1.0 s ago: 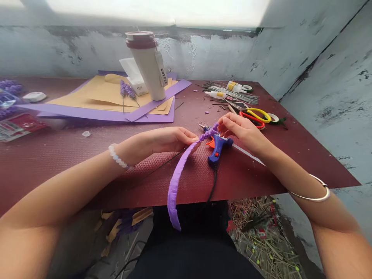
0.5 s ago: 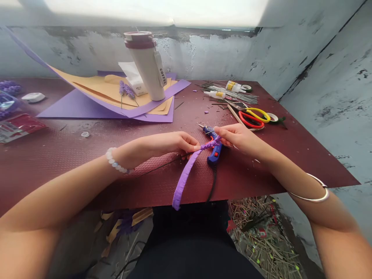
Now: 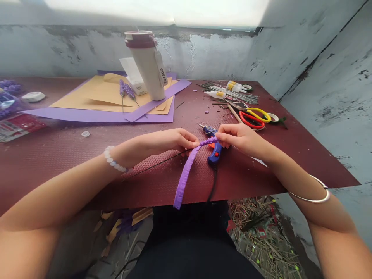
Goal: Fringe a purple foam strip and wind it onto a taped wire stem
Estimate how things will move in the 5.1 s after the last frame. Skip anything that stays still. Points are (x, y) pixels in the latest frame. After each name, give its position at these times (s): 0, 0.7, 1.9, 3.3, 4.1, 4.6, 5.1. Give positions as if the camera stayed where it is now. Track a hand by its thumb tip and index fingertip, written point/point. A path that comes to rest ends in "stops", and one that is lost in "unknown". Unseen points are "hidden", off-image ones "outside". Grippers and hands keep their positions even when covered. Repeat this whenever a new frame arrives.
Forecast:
purple fringed foam strip wound on a wire stem: (195, 151) (195, 150) (195, 147) (195, 148) (195, 144) (195, 142) (194, 148)
left hand: (203, 150)/(191, 153) (206, 146)/(188, 150) (203, 144)/(197, 150) (203, 143)/(189, 149) (201, 135)/(193, 144) (200, 134)/(193, 142) (203, 142)/(187, 149)
right hand: (213, 135)/(221, 144) (212, 141)/(217, 137) (214, 132)/(226, 127) (215, 142)/(219, 130) (220, 135)/(220, 132) (221, 132)/(221, 133) (219, 139)/(219, 138)

